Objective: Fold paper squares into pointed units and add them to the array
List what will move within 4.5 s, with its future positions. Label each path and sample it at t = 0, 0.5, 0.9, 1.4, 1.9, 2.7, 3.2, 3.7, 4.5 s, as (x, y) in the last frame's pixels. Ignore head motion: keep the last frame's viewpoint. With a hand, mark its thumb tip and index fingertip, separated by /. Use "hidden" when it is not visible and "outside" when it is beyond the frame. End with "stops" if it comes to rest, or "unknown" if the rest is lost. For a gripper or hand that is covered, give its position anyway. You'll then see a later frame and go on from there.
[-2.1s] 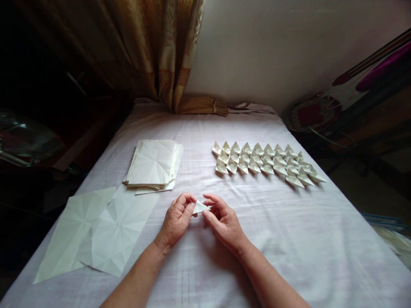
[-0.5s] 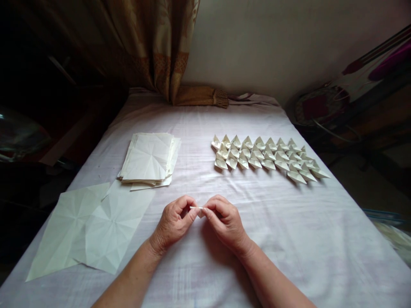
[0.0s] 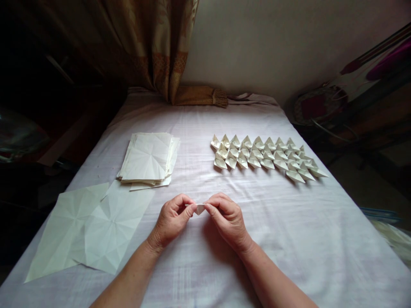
left hand: (197, 206)/(193, 210) (199, 207)/(196, 210) (198, 205)/(193, 209) (197, 204)/(195, 210) (197, 209)/(201, 206) (201, 211)/(201, 207) (198, 213)/(201, 200) stops
right hand: (207, 204)/(204, 211) (205, 205)/(205, 212) (203, 208)/(201, 213) (205, 208)/(200, 209) (206, 204)/(201, 205) (204, 207)/(203, 205) (205, 207)/(198, 201) (205, 208)/(196, 200) (212, 208)/(201, 208)

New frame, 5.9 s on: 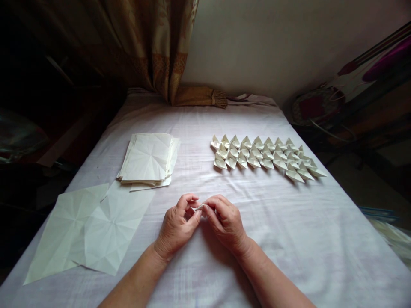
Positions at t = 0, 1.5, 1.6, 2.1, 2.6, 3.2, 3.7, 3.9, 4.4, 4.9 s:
small folded white paper unit: (199, 208) (202, 204) (202, 204) (200, 206) (200, 210) (197, 205) (196, 204) (194, 197) (193, 186) (194, 190)
left hand: (198, 211)/(196, 200) (202, 207)/(198, 206) (202, 208)/(200, 206) (202, 210)/(199, 215) (201, 206)/(198, 220) (202, 208)/(197, 217) (202, 207)/(197, 218) (200, 202)/(199, 209) (195, 183)/(191, 190) (198, 191)/(193, 200)
right hand: (207, 206)/(202, 209) (207, 204)/(205, 207) (207, 204)/(205, 206) (207, 205)/(203, 209) (205, 205)/(205, 212) (205, 206)/(203, 211) (205, 206)/(204, 215) (200, 199)/(202, 210) (197, 183)/(199, 192) (198, 185)/(199, 192)

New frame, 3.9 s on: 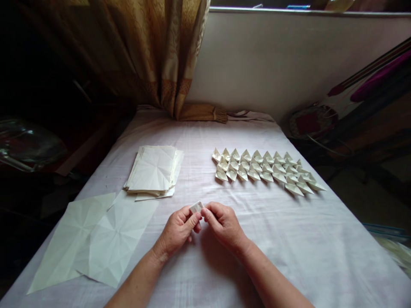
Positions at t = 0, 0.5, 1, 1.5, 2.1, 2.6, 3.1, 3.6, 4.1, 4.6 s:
small folded white paper unit: (197, 208) (196, 197) (197, 201) (201, 203) (196, 199) (197, 199) (199, 206) (199, 208) (199, 206) (195, 197)
left hand: (203, 213)/(201, 221) (198, 195)/(194, 201) (201, 202)/(196, 211) (199, 201)/(198, 210) (194, 194)/(192, 205) (201, 204)/(196, 212) (198, 202)/(194, 217) (197, 202)/(193, 219) (197, 201)/(192, 217) (198, 200)/(197, 211)
right hand: (203, 210)/(205, 222) (200, 194)/(201, 203) (201, 196)/(202, 204) (201, 195)/(203, 201) (200, 194)/(201, 202) (200, 195)/(202, 202) (200, 196)/(203, 205) (199, 199)/(202, 206) (201, 194)/(205, 205) (201, 193)/(203, 203)

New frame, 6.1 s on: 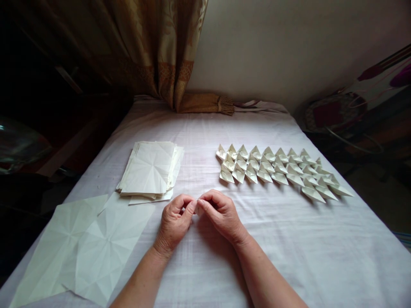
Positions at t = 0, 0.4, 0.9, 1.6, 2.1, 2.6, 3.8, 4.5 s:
small folded white paper unit: (196, 207) (197, 207) (196, 208) (196, 202) (198, 196) (200, 199) (199, 205) (198, 206)
left hand: (196, 202)/(196, 209) (195, 201)/(195, 207) (196, 202)/(196, 209) (186, 195)/(187, 199) (185, 197)/(185, 195) (194, 205)/(197, 202) (193, 208)/(199, 204) (192, 208)/(198, 204)
right hand: (200, 201)/(201, 208) (199, 201)/(199, 207) (199, 202)/(198, 208) (207, 194)/(206, 199) (211, 192)/(210, 196) (210, 199)/(203, 195) (200, 207)/(203, 209) (202, 198)/(204, 205)

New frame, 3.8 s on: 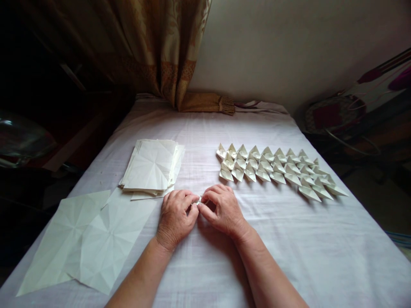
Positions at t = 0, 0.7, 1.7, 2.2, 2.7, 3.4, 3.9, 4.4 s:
left hand: (193, 204)/(199, 201) (192, 204)/(198, 201) (196, 204)/(198, 203) (196, 201)/(193, 203) (191, 197)/(191, 199) (189, 196)/(187, 199) (194, 197)/(188, 198) (193, 198)/(188, 197)
right hand: (200, 204)/(203, 205) (201, 195)/(204, 202) (207, 205)/(208, 202) (205, 198)/(209, 202) (205, 195)/(205, 199) (207, 194)/(205, 197) (200, 195)/(205, 196) (201, 197)/(203, 195)

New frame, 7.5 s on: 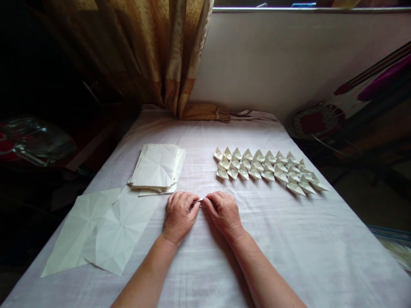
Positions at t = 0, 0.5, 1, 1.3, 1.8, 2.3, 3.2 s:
small folded white paper unit: (200, 201) (198, 198) (200, 200) (202, 200) (201, 201) (203, 202) (256, 189)
left hand: (197, 203)/(199, 201) (197, 203)/(195, 207) (196, 203)/(196, 206) (196, 204)/(196, 208) (193, 206)/(195, 211) (193, 201)/(194, 201) (192, 201)/(195, 201)
right hand: (205, 198)/(206, 202) (205, 200)/(203, 205) (206, 203)/(203, 204) (207, 202)/(203, 203) (208, 202)/(206, 205) (210, 205)/(209, 206) (260, 200)/(259, 197)

